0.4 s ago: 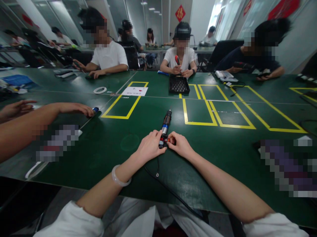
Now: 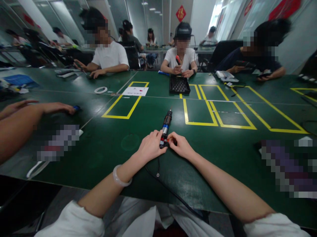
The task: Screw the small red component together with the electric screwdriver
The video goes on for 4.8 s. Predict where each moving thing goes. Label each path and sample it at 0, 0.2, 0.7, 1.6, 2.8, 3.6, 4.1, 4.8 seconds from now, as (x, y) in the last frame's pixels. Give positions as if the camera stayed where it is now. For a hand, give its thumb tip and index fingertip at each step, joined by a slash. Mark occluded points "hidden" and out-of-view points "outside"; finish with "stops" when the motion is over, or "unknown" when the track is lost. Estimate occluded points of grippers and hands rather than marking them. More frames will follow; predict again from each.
black and blue electric screwdriver: (165, 128) (166, 128) (154, 129) (96, 127) (95, 131) stops
small red component: (168, 140) (167, 141) (150, 144) (92, 140) (165, 142) stops
left hand: (165, 147)/(164, 134) (168, 142)/(164, 133) (152, 145)/(150, 132) (94, 141)/(88, 140) (165, 138)/(166, 140) (166, 143)/(166, 141) (166, 143)/(166, 141) (165, 143)/(166, 139)

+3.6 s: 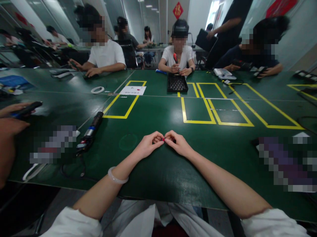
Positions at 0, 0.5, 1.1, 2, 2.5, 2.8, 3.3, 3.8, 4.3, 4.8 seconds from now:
black and blue electric screwdriver: (91, 131) (91, 131) (91, 131) (91, 130) (111, 129) (125, 128) (159, 128) stops
left hand: (164, 142)/(164, 140) (163, 142)/(163, 140) (162, 142)/(163, 138) (90, 142)/(83, 135) unknown

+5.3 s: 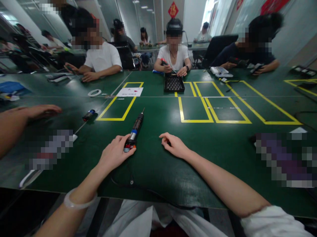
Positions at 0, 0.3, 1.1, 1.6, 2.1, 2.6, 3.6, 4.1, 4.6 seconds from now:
black and blue electric screwdriver: (134, 132) (107, 135) (93, 135) (91, 136) (91, 136) (91, 136) (91, 136) (94, 136) (125, 133)
small red component: (133, 146) (107, 149) (93, 150) (131, 138) (160, 143) stops
left hand: (135, 147)/(130, 135) (108, 149)/(102, 139) (96, 150)/(90, 149) (131, 141)/(133, 138) (161, 141)/(164, 136) (162, 144)/(160, 143) (117, 135)/(115, 128) (96, 149)/(90, 141) (128, 148)/(122, 137)

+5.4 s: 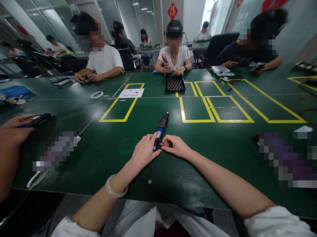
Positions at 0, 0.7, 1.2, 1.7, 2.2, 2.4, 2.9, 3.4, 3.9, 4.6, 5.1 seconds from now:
black and blue electric screwdriver: (160, 131) (160, 130) (160, 131) (160, 131) (159, 132) (157, 132) (122, 136) (97, 136) (93, 133) stops
small red component: (162, 145) (160, 145) (160, 146) (160, 146) (159, 145) (156, 146) (122, 150) (97, 148) (89, 145) (164, 139) (164, 140)
left hand: (160, 149)/(158, 134) (160, 149)/(158, 135) (160, 149)/(158, 134) (160, 148)/(159, 134) (159, 147)/(157, 134) (155, 148)/(154, 134) (123, 150)/(118, 139) (97, 148)/(91, 139) (92, 145)/(86, 146) (164, 139)/(167, 133) (164, 140)/(164, 141)
right hand: (162, 148)/(164, 145) (162, 149)/(162, 146) (162, 147)/(160, 147) (162, 149)/(161, 148) (163, 147)/(161, 146) (164, 146)/(162, 145) (164, 145)/(162, 146) (164, 145)/(163, 147) (164, 145)/(163, 147) (164, 144)/(163, 139) (164, 143)/(163, 140)

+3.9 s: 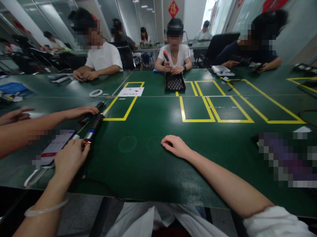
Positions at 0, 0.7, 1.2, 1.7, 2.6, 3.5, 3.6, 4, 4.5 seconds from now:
black and blue electric screwdriver: (92, 132) (91, 134) (91, 134) (91, 134) (91, 134) (92, 131) (97, 131) (133, 130) (162, 129)
small red component: (88, 144) (164, 139) (164, 139) (163, 138) (163, 139) (161, 141) (161, 141) (161, 141) (164, 142)
left hand: (91, 144)/(85, 145) (164, 138)/(167, 133) (164, 139)/(164, 140) (164, 141)/(163, 138) (157, 141)/(157, 137) (97, 144)/(92, 139) unknown
right hand: (164, 145)/(163, 146) (164, 143)/(163, 138) (164, 142)/(163, 139) (165, 140)/(165, 139) (164, 142)/(164, 139) (163, 143)/(163, 141) stops

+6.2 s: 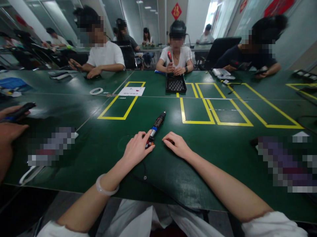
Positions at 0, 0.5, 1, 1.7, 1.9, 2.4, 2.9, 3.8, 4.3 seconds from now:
black and blue electric screwdriver: (155, 130) (108, 131) (101, 132) (89, 134) stops
small red component: (152, 144) (107, 144) (126, 142) (156, 138) (162, 143) stops
left hand: (153, 145)/(152, 131) (110, 144)/(104, 134) unknown

